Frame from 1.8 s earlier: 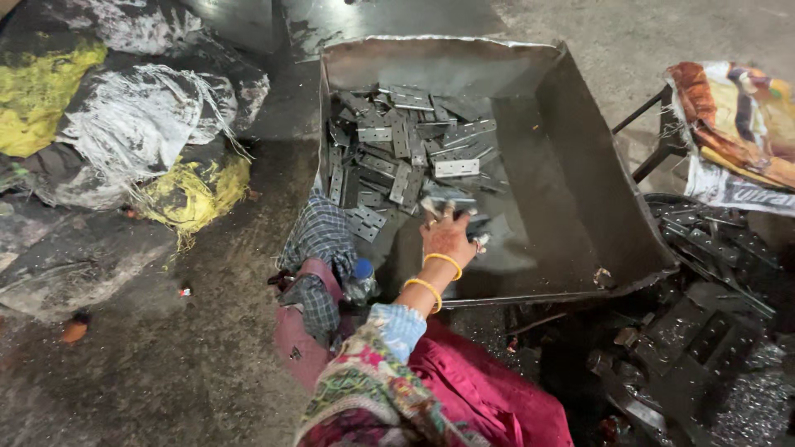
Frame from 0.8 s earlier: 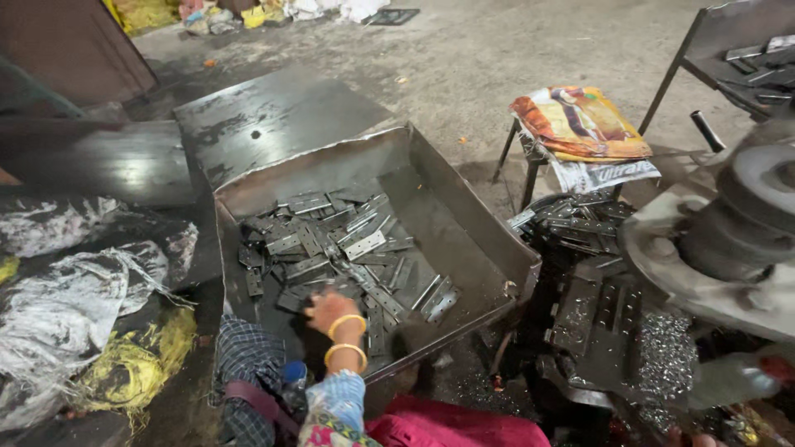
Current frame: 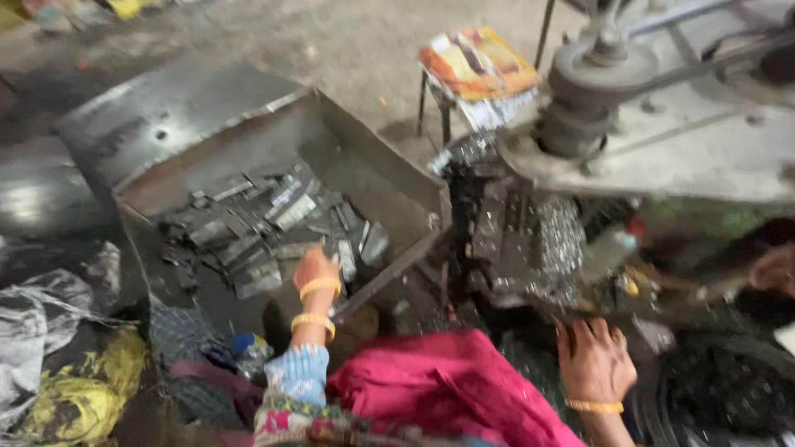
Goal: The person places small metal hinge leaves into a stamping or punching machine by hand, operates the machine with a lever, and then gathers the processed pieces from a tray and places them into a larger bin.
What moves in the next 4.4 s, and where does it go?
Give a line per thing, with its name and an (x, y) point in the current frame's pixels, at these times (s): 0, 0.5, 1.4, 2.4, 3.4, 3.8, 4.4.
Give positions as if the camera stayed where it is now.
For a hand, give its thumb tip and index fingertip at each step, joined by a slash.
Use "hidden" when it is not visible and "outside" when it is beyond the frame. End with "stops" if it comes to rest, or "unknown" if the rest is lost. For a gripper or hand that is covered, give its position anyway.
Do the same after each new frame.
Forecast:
bent metal lever handle: (559, 315) (553, 323) (551, 340) (535, 345) (545, 331) (550, 338) (543, 337)
dark steel hinge leaf: (320, 248) (440, 183) (497, 235) (497, 221) (514, 227) (500, 253) (498, 237)
left hand: (337, 260)/(322, 247) (439, 199)/(444, 181) (511, 265)/(500, 237) (502, 245)/(499, 228) (531, 264)/(536, 234) (513, 282)/(501, 255) (503, 259)/(504, 241)
right hand: (561, 329)/(575, 333) (559, 335)/(573, 336) (552, 359)/(568, 354) (540, 371)/(550, 366) (546, 344)/(560, 338) (552, 350)/(569, 340) (553, 362)/(569, 361)

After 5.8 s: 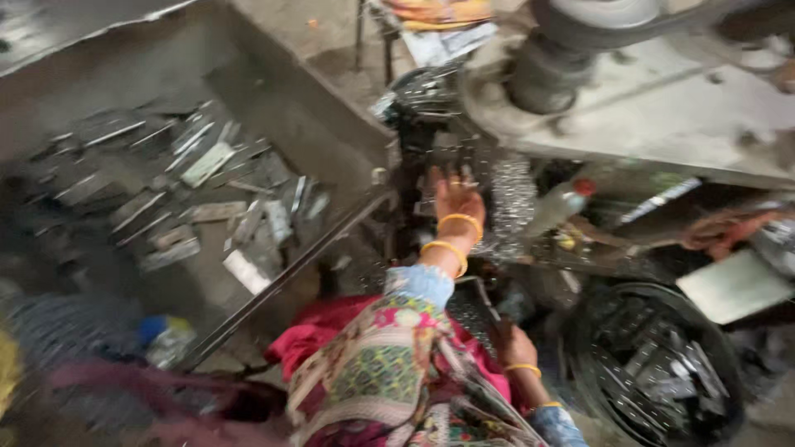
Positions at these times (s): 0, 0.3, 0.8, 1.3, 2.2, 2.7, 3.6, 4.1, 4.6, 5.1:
bent metal lever handle: (488, 304) (503, 291) (506, 266) (495, 294) (484, 304) (486, 303) (499, 291) (494, 302) (483, 294) (486, 298)
dark steel hinge leaf: (314, 204) (314, 204) (415, 191) (458, 186) (460, 174) (462, 171) (453, 202) (459, 196) (456, 187) (460, 181)
left hand: (465, 199)/(462, 180) (375, 203)/(372, 186) (418, 208)/(415, 210) (472, 218)/(458, 189) (461, 195)/(461, 174) (465, 186)/(467, 169) (461, 231)/(456, 206) (470, 226)/(462, 205) (467, 225)/(461, 204) (462, 202)/(460, 185)
right hand: (488, 328)/(498, 328) (509, 301)/(530, 288) (507, 271)/(527, 264) (502, 312)/(515, 306) (483, 325)/(494, 324) (483, 323)/(495, 327) (495, 303)/(513, 293) (495, 315)/(510, 314) (482, 317)/(493, 319) (485, 317)/(498, 316)

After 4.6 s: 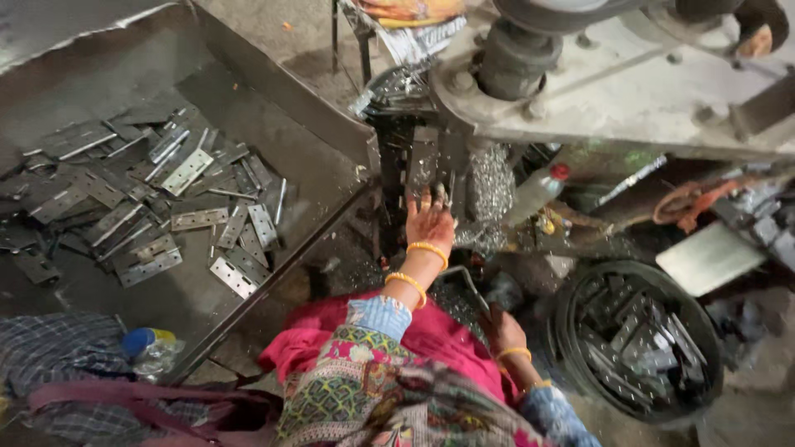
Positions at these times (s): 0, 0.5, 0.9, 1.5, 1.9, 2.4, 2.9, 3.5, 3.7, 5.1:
bent metal lever handle: (477, 293) (481, 296) (485, 294) (500, 299) (482, 270) (497, 250) (484, 245) (485, 297) (493, 294) (478, 298)
perforated steel hinge leaf: (262, 226) (262, 226) (262, 226) (262, 226) (250, 212) (419, 224) (450, 196) (451, 188) (447, 191) (443, 168)
left hand: (456, 225)/(450, 205) (451, 203)/(447, 186) (446, 196)/(444, 177) (405, 197)/(402, 184) (276, 218)/(271, 213) (426, 242)/(423, 220) (442, 209)/(443, 190) (460, 212)/(455, 200) (461, 219)/(453, 196) (451, 188)/(452, 174)
right hand: (478, 316)/(489, 317) (481, 316)/(494, 313) (483, 314)/(493, 313) (501, 317)/(521, 308) (497, 279)/(515, 273) (429, 254)/(447, 212) (490, 242)/(507, 235) (489, 318)/(501, 316) (492, 309)/(507, 308) (479, 318)/(489, 317)

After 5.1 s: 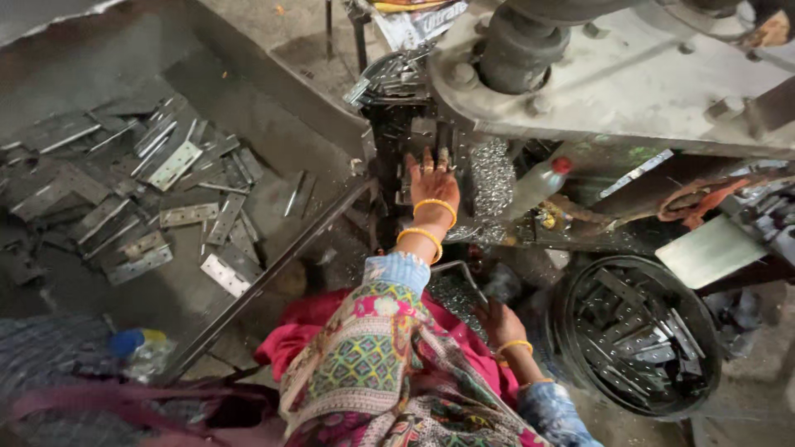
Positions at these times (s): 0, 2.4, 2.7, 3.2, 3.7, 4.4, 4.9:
bent metal lever handle: (477, 289) (482, 280) (480, 284) (474, 284) (502, 294) (495, 262) (493, 253)
perforated steel hinge leaf: (443, 158) (450, 179) (450, 174) (443, 170) hidden hidden hidden
gray steel hinge leaf: hidden hidden (246, 237) (246, 237) (246, 237) (322, 178) (453, 202)
left hand: (451, 178)/(452, 164) (451, 199)/(449, 186) (449, 193)/(447, 177) (443, 191)/(444, 173) (415, 181)/(413, 162) (334, 190)/(319, 171) (467, 223)/(457, 195)
right hand: (477, 309)/(488, 307) (491, 287)/(502, 306) (481, 289)/(494, 310) (481, 298)/(495, 316) (511, 287)/(530, 282) (509, 246)/(529, 248) (499, 253)/(517, 253)

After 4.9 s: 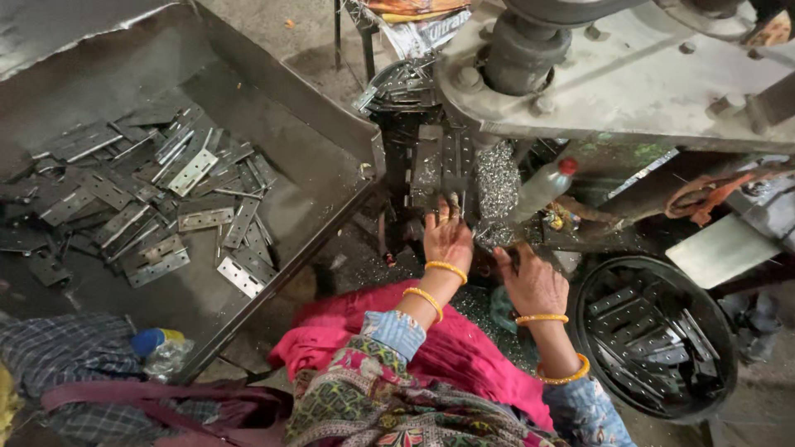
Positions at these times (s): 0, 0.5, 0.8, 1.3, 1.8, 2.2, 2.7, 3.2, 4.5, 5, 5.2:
bent metal lever handle: (493, 253) (480, 285) (480, 293) (479, 289) (482, 277) (501, 279) (485, 264) (484, 281) (479, 293) (493, 278) (487, 271)
gray steel hinge leaf: (452, 204) (447, 183) (450, 182) (447, 173) (448, 177) (476, 173) (451, 189) (444, 187) hidden hidden hidden
shiny silver hinge leaf: (240, 277) (240, 277) (240, 277) (240, 277) (240, 277) (240, 277) (240, 277) (240, 277) (240, 277) (240, 277) (216, 261)
left hand: (467, 226)/(457, 198) (458, 213)/(449, 186) (454, 207)/(450, 187) (447, 195)/(448, 179) (456, 207)/(450, 181) (477, 198)/(478, 184) (451, 211)/(448, 195) (453, 213)/(446, 193) (455, 184)/(448, 168) (271, 244)/(246, 242) (267, 259)/(226, 255)
right hand: (498, 253)/(517, 253) (487, 296)/(495, 317) (479, 304)/(493, 319) (486, 305)/(499, 313) (502, 286)/(520, 284) (516, 258)/(532, 253) (491, 272)/(508, 268) (487, 292)/(498, 299) (483, 305)/(497, 308) (508, 265)/(526, 269) (501, 259)/(519, 265)

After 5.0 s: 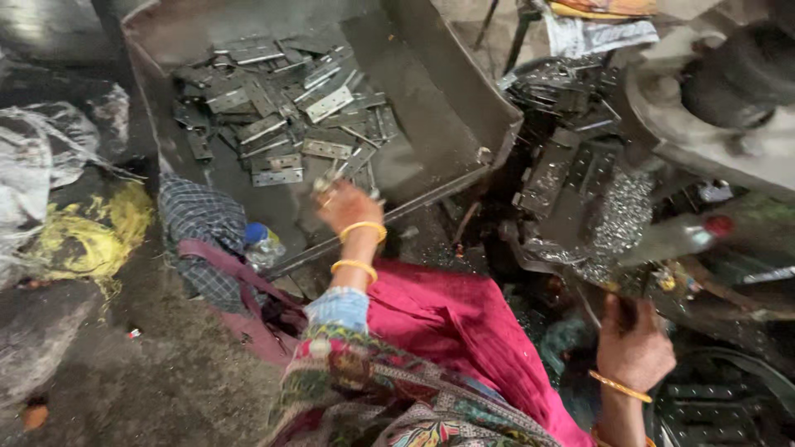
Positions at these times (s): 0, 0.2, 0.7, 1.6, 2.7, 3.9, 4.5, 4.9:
bent metal lever handle: (588, 304) (584, 295) (597, 295) (563, 303) (558, 300) (561, 296) (598, 302) (593, 288)
shiny silver hinge leaf: (325, 194) (335, 186) (468, 178) (569, 191) (573, 178) (578, 164) (566, 229) (584, 202)
left hand: (379, 189)/(358, 179) (368, 201)/(336, 184) (457, 187)/(451, 163) (575, 222)/(570, 191) (568, 209)/(571, 185) (573, 191)/(578, 175) (557, 234)/(569, 216) (579, 220)/(575, 204)
right hand: (612, 298)/(630, 310) (607, 289)/(624, 303) (612, 290)/(632, 294) (568, 318)/(572, 335) (557, 322)/(566, 331) (559, 324)/(575, 336) (634, 283)/(647, 292) (605, 289)/(624, 289)

